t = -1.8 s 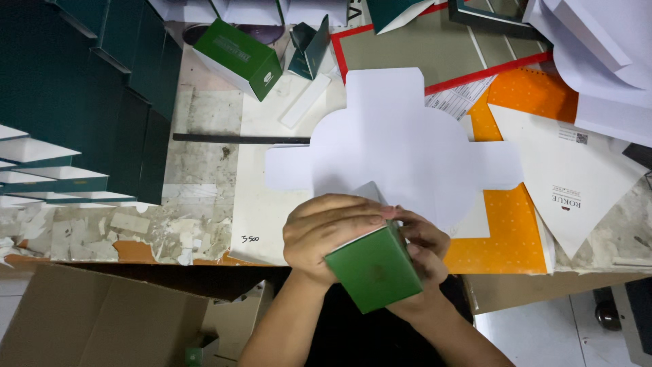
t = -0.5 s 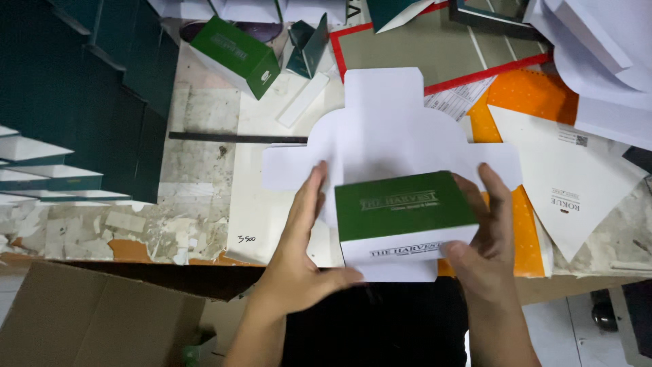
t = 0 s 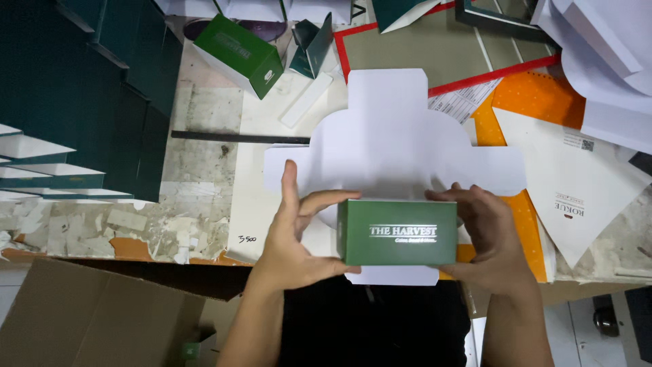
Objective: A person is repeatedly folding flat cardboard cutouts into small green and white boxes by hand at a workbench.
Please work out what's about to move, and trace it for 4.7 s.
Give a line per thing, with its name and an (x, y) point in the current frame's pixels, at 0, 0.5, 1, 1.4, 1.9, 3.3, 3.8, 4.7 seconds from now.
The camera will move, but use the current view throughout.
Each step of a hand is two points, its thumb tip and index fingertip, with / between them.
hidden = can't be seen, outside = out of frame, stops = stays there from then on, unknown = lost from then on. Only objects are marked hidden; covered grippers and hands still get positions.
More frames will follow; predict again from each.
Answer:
white and green cardboard box cutout: (391, 165) (391, 165) (401, 194) (400, 185) (393, 165) (387, 145) (385, 145) (391, 142)
right hand: (429, 265)/(469, 191) (409, 291)/(401, 239) (420, 295)/(409, 231) (420, 266)/(415, 233) (418, 222)/(418, 183) (419, 172)/(418, 138) (386, 177)/(384, 162) (380, 195)/(383, 159)

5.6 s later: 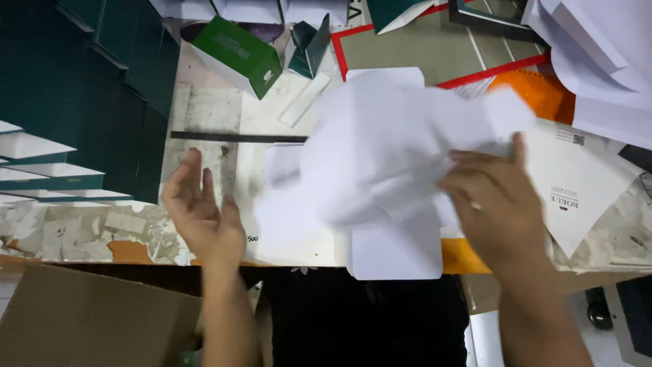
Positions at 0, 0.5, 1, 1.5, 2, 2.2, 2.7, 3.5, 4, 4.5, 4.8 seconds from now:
white and green cardboard box cutout: (392, 153) (380, 160) (381, 159) (383, 157) (382, 156) (382, 156) (384, 144) stops
left hand: (236, 200)/(198, 166) (377, 229)/(380, 233) (370, 244)/(394, 220) (377, 228)/(383, 216) (381, 244)/(381, 210) (369, 218)/(384, 193) (370, 190)/(384, 152) (362, 171)/(362, 138) (384, 204)/(352, 151) (370, 197)/(344, 152) (358, 199)/(343, 151)
right hand: (453, 177)/(443, 186) (417, 249)/(404, 237) (419, 251)/(410, 236) (408, 220)/(447, 174) (406, 236)/(400, 197) (402, 225)/(405, 186) (412, 185)/(405, 138) (413, 185)/(415, 157) (415, 187)/(416, 154) (399, 193)/(394, 165) (407, 187)/(404, 162)

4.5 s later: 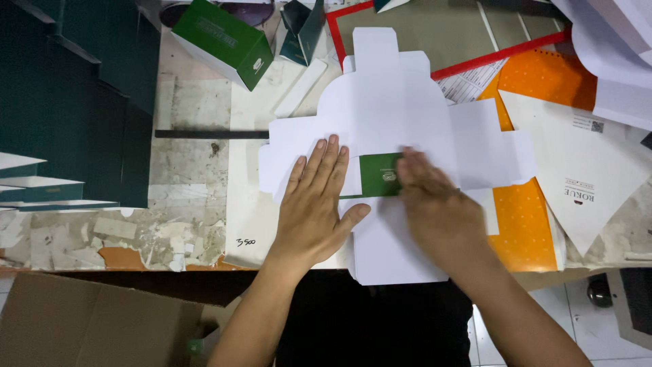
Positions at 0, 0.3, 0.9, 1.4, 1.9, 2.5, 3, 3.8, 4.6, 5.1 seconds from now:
white and green cardboard box cutout: (383, 137) (383, 138) (376, 179) (396, 172) (394, 168) (390, 161) (393, 157) (389, 142) stops
left hand: (372, 201)/(342, 151) (359, 204)/(341, 150) (299, 233)/(306, 225) (367, 231)/(371, 234) (335, 260)/(380, 230) (365, 223)/(378, 210) (370, 207)/(381, 194) (361, 180)/(366, 138) (369, 170)/(348, 130) (431, 193)/(410, 147)
right hand: (402, 193)/(397, 162) (411, 187)/(407, 160) (506, 184)/(482, 215) (443, 245)/(428, 237) (448, 246)/(431, 238) (413, 226)/(414, 195) (406, 232)/(416, 194) (422, 169)/(424, 130) (427, 172)/(426, 140) (416, 188)/(416, 150)

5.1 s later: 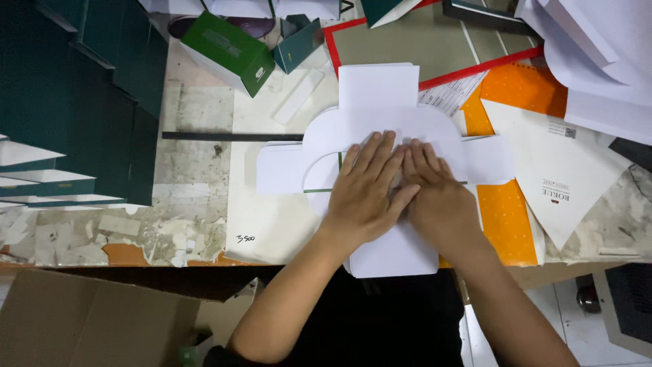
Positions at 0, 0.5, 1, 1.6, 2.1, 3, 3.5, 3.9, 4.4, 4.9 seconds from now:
white and green cardboard box cutout: (381, 143) (381, 143) (382, 145) (382, 142) (385, 142) (385, 165) (390, 166) (391, 159) (388, 155) (386, 154)
left hand: (420, 189)/(401, 149) (408, 179)/(407, 150) (377, 169)/(371, 136) (388, 172)/(392, 140) (339, 178)/(315, 133) (382, 254)/(384, 255) (379, 250)/(407, 234) (383, 236)/(376, 188) (392, 245)/(397, 218) (395, 225)/(410, 189)
right hand: (407, 187)/(407, 152) (426, 184)/(426, 156) (409, 182)/(413, 162) (394, 182)/(406, 163) (406, 177)/(413, 144) (411, 230)/(407, 236) (420, 247)/(416, 238) (412, 235)/(431, 221) (453, 206)/(497, 165) (420, 227)/(412, 193)

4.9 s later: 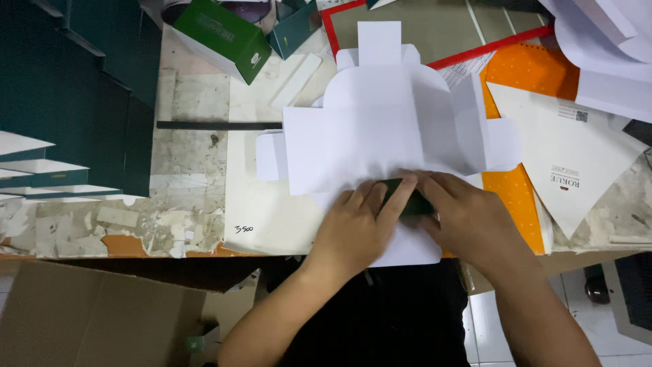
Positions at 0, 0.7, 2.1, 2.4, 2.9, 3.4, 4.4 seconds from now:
white and green cardboard box cutout: (385, 138) (387, 126) (389, 125) (387, 127) (388, 126) (416, 157) (394, 192)
left hand: (395, 212)/(410, 174) (379, 166)/(385, 136) (415, 162)/(421, 137) (420, 163)/(422, 140) (404, 167)/(421, 141) (419, 273)/(433, 249) (338, 207)/(355, 157)
right hand: (421, 214)/(413, 178) (410, 161)/(401, 127) (428, 175)/(420, 150) (425, 189)/(424, 164) (446, 194)/(432, 170) (486, 201)/(495, 186) (448, 191)/(464, 155)

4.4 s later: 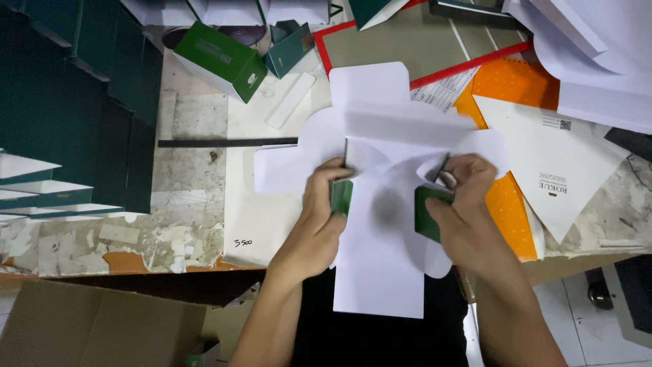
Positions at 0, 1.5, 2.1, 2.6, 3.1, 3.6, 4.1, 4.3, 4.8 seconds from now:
white and green cardboard box cutout: (387, 204) (383, 221) (382, 223) (382, 223) (375, 237) (389, 232) (397, 235) stops
left hand: (334, 219)/(349, 172) (345, 213)/(335, 162) (352, 194)/(366, 159) (345, 190)/(365, 163) (344, 205)/(363, 148) (352, 201)/(367, 156) (360, 205)/(371, 188) (366, 206)/(375, 193) (371, 233)/(364, 166)
right hand: (439, 202)/(453, 167) (430, 205)/(430, 177) (431, 199)/(423, 172) (433, 200)/(421, 166) (418, 239)/(403, 158) (441, 237)/(416, 168) (440, 205)/(443, 164) (436, 210)/(439, 194) (439, 207)/(449, 206)

